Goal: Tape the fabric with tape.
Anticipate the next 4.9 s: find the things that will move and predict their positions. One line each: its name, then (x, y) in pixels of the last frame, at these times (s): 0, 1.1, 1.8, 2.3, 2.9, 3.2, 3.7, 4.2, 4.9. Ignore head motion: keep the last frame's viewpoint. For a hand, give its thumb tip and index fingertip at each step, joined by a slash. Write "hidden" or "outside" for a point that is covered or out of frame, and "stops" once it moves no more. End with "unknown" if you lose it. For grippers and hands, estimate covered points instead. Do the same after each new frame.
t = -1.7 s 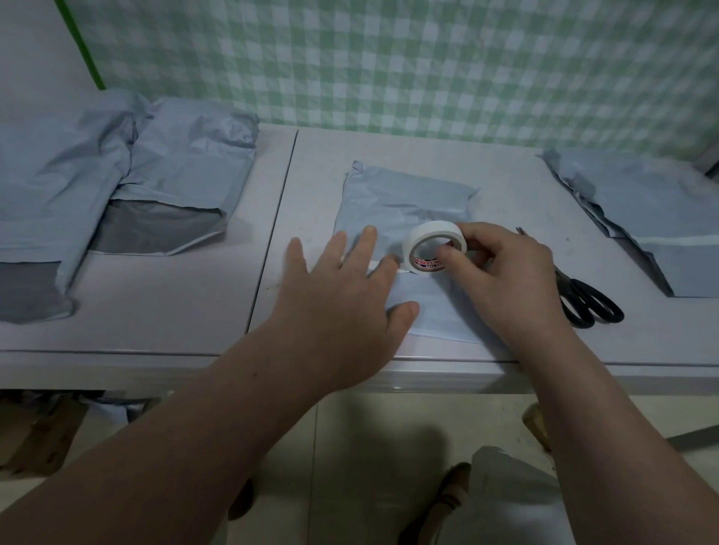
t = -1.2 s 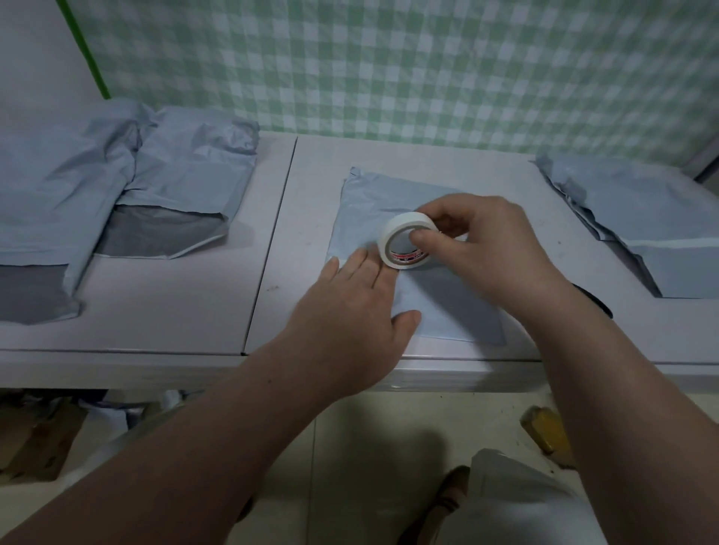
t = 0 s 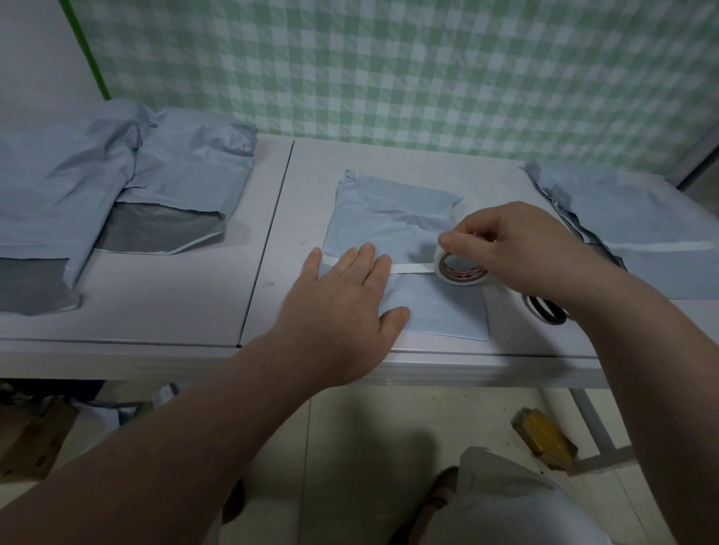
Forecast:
white tape roll: (461, 262) (447, 252) (445, 252) (452, 263) (482, 269) (478, 268) (475, 262) (505, 269) (495, 266)
left hand: (404, 302)/(386, 243) (436, 305)/(425, 257) (419, 286)/(414, 235) (437, 295)/(429, 274) (440, 300)/(415, 290) (439, 300)/(439, 267) (438, 301)/(443, 264) (441, 298)/(445, 267) (451, 300)/(472, 265)
right hand: (438, 232)/(445, 254) (425, 235)/(434, 252) (428, 233)/(439, 250) (459, 231)/(453, 260) (479, 240)/(475, 264) (467, 238)/(467, 259) (465, 274)/(466, 256) (520, 267)/(519, 241) (512, 270)/(499, 232)

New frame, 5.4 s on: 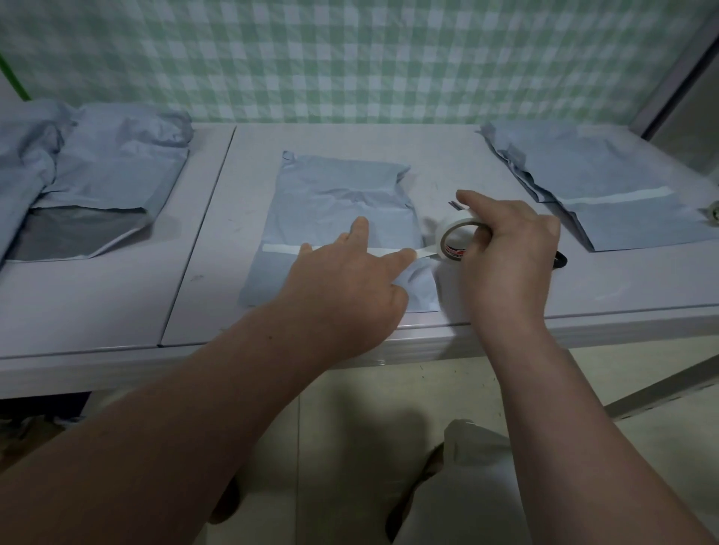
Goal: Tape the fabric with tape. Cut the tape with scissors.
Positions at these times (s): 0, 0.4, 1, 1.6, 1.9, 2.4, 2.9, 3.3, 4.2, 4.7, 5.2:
white tape roll: (463, 237) (452, 236) (451, 234) (435, 237) (430, 233) (398, 215) (389, 227) stops
black-handled scissors: (556, 258) (556, 258) (556, 258) (556, 258) (510, 247) (505, 235) (492, 241) (478, 278) (466, 291) (450, 279) (448, 283)
left hand: (390, 274)/(412, 237) (405, 277)/(430, 243) (342, 268)/(330, 256) (417, 244)/(421, 232) (410, 236)/(412, 235) (391, 223)/(391, 221) (376, 227)/(381, 226) (377, 219)/(380, 224) stops
right hand: (496, 235)/(462, 190) (475, 237)/(448, 190) (479, 250)/(451, 185) (466, 231)/(451, 174) (489, 232)/(482, 218) (511, 244)/(521, 245) (485, 266)/(501, 287) (494, 261)/(456, 320) (467, 269)/(449, 327) (443, 255)/(435, 308) (444, 258)/(441, 310)

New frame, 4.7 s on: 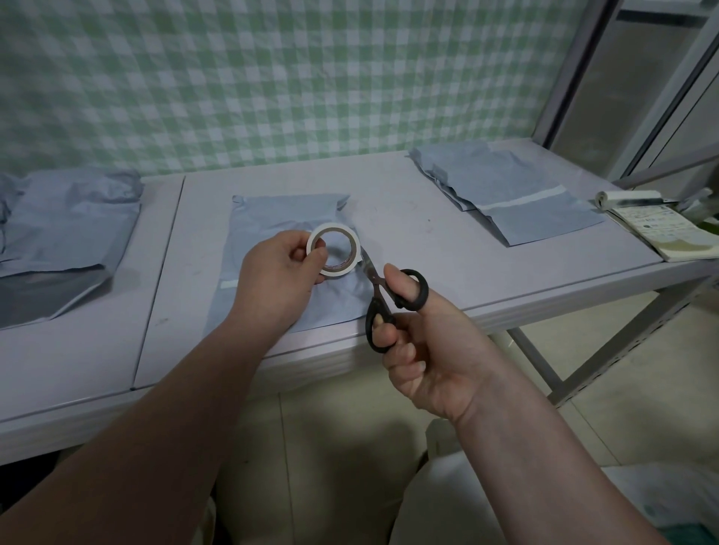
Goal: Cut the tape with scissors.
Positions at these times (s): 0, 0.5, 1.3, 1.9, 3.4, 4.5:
white tape roll: (334, 249) (333, 248) (340, 244) (422, 262) stops
black-handled scissors: (380, 285) (380, 289) (427, 249) (442, 233) (467, 258) (467, 258)
gray-blue plastic mailer bag: (281, 252) (281, 252) (281, 252) (281, 252) (266, 291) (455, 130)
left hand: (321, 244)/(327, 246) (321, 243)/(327, 246) (339, 235)/(337, 236) (380, 239)/(395, 218) (231, 280)/(232, 277) (391, 131)/(405, 101)
right hand: (375, 268)/(375, 312) (375, 269)/(381, 313) (428, 265)/(451, 287) (473, 215)/(467, 214) (346, 267)/(354, 261) (496, 120)/(483, 99)

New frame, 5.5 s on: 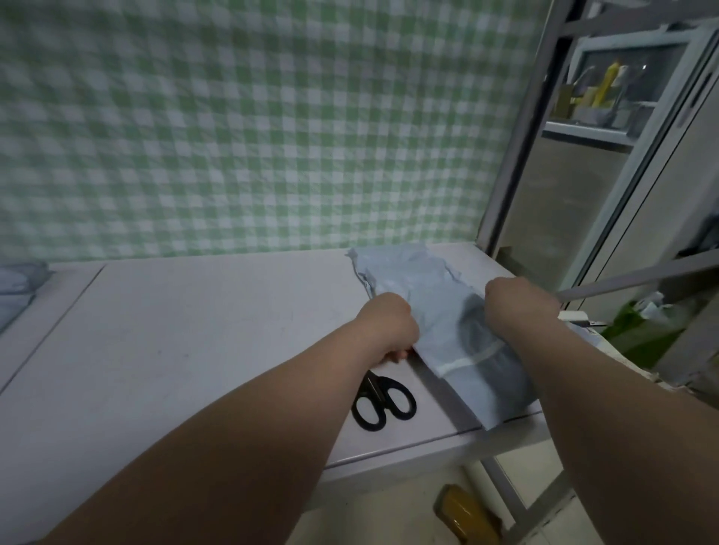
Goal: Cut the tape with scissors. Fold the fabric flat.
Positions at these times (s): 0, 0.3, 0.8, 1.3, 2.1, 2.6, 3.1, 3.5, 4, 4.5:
gray-blue plastic mailer bag: (458, 331) (448, 345) (403, 330) stops
gray-blue plastic mailer bag: outside outside outside outside outside (124, 286) (203, 271) (210, 270) (193, 306) (166, 327)
left hand: (407, 331)/(418, 333) (396, 339)/(399, 325) (201, 312)/(215, 291) outside outside outside/(9, 260) (141, 274)/(145, 252) (155, 279)/(149, 246) (113, 293)/(127, 280) (73, 359)/(84, 331)
right hand: (506, 308)/(497, 302) (432, 312)/(441, 303) (293, 298)/(309, 278) (4, 366)/(25, 355) outside (120, 274)/(78, 269) (186, 255)/(173, 253) (208, 270)/(198, 268) (177, 318)/(188, 287) (221, 334)/(221, 318)

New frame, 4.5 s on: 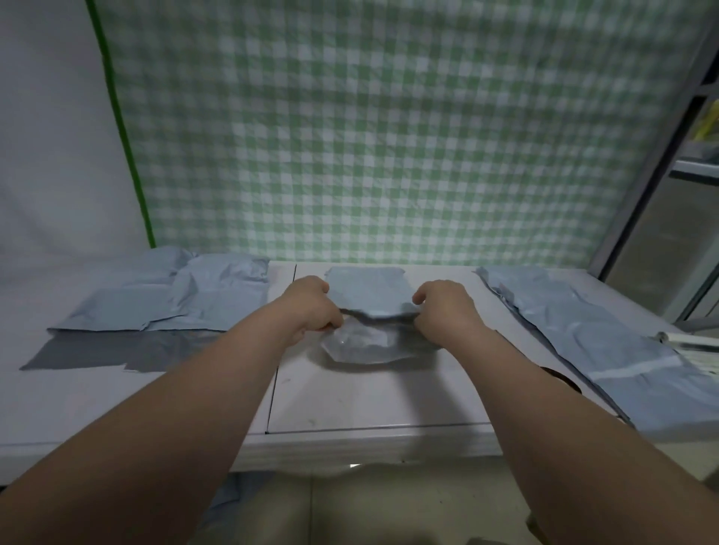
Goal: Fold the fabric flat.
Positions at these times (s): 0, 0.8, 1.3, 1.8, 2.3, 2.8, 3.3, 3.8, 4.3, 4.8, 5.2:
gray-blue plastic mailer bag: (373, 311) (374, 303) (376, 365) (367, 360) (371, 360) (368, 358) (368, 362) (372, 362) (373, 370) (368, 388) (366, 393)
left hand: (336, 323)/(338, 306) (313, 308)/(317, 318) (339, 384)/(318, 386) (367, 325)/(377, 295) (368, 326)/(368, 303) (356, 336)/(345, 309) (365, 327)/(374, 313) (358, 347)/(344, 312) (355, 371)/(362, 342) (332, 403)/(362, 392) (346, 408)/(334, 416)
right hand: (428, 318)/(419, 308) (446, 307)/(433, 304) (438, 375)/(450, 374) (371, 319)/(371, 290) (373, 324)/(382, 305) (379, 323)/(408, 308) (366, 328)/(368, 308) (363, 352)/(388, 317) (375, 374)/(364, 354) (392, 410)/(371, 395) (390, 404)/(394, 405)

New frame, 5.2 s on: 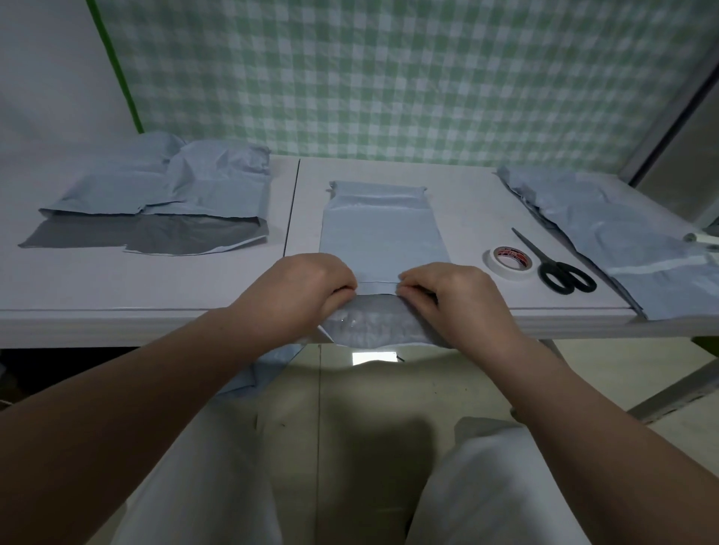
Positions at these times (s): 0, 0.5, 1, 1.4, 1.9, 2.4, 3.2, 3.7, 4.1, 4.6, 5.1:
gray-blue plastic mailer bag: (380, 258) (379, 254) (380, 256) (383, 257) (383, 246) (383, 236) (381, 239) (385, 232) stops
left hand: (356, 287)/(342, 299) (363, 284)/(348, 281) (303, 296)/(325, 299) (308, 303)/(336, 301) (334, 292)/(329, 303) (332, 244)/(317, 270) (320, 247)/(317, 257) (329, 251)/(329, 219) (329, 252)/(334, 239) (328, 257)/(328, 255) (324, 267)/(336, 264)
right hand: (400, 288)/(403, 291) (391, 273)/(391, 280) (453, 302)/(426, 289) (469, 313)/(433, 295) (452, 316)/(439, 295) (449, 257)/(450, 276) (444, 244)/(446, 257) (353, 242)/(351, 236) (341, 254)/(338, 246) (335, 256)/(331, 243) (342, 249)/(343, 238)

